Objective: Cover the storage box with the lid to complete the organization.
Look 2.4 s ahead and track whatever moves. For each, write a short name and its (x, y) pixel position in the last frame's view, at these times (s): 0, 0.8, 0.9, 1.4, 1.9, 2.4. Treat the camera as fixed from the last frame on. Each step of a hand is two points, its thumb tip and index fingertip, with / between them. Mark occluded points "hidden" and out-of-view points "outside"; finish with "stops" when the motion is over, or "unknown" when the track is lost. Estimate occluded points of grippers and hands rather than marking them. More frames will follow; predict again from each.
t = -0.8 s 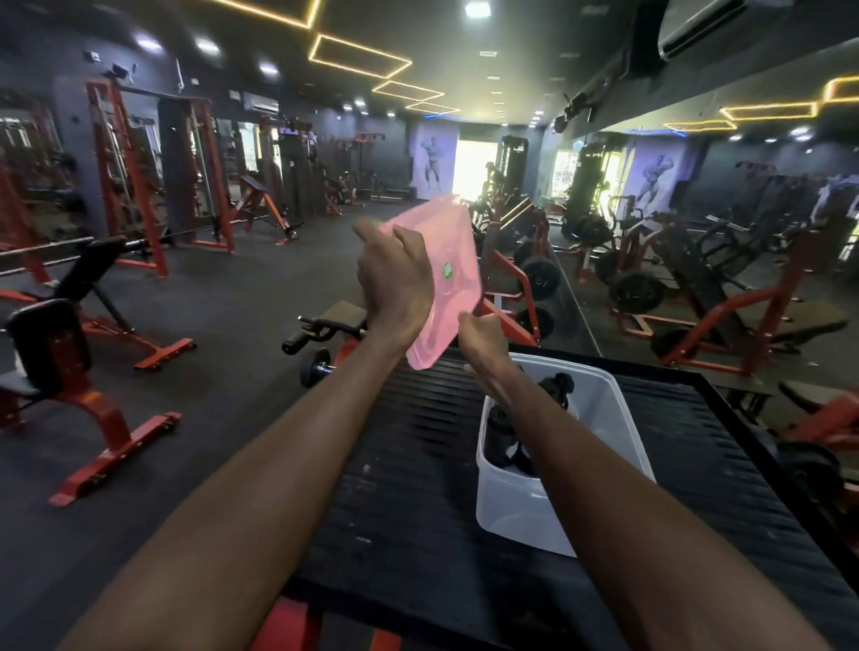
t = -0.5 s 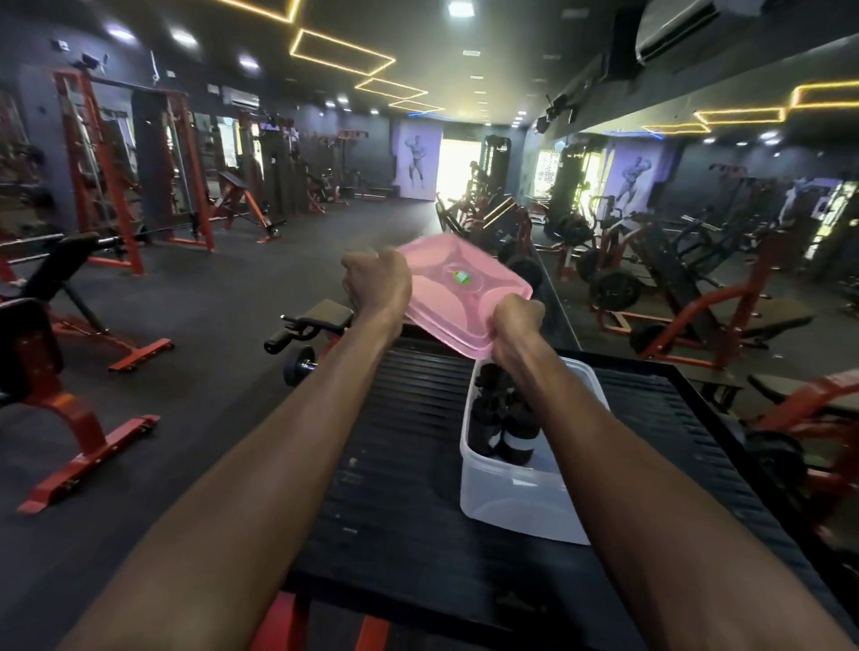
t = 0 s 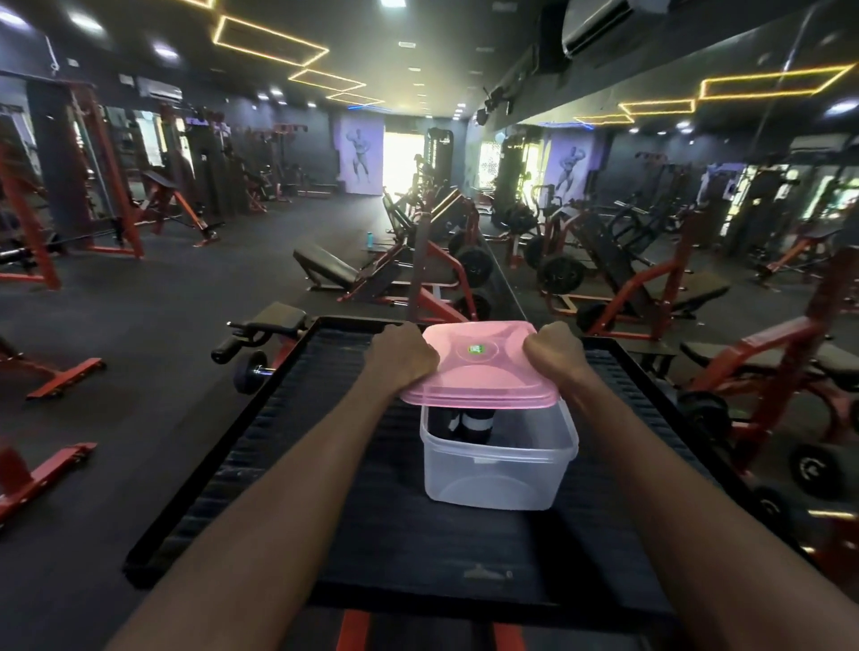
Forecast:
pink plastic lid: (479, 360) (494, 384) stops
left hand: (423, 351)/(408, 348) (451, 374)/(438, 372) (451, 375)/(438, 378) (450, 376)/(435, 377) (493, 366)/(468, 342) (489, 373)/(470, 367)
right hand: (535, 346)/(534, 351) (531, 371)/(532, 381) (521, 371)/(528, 380) (512, 374)/(529, 368) (491, 373)/(516, 354) (496, 377)/(515, 369)

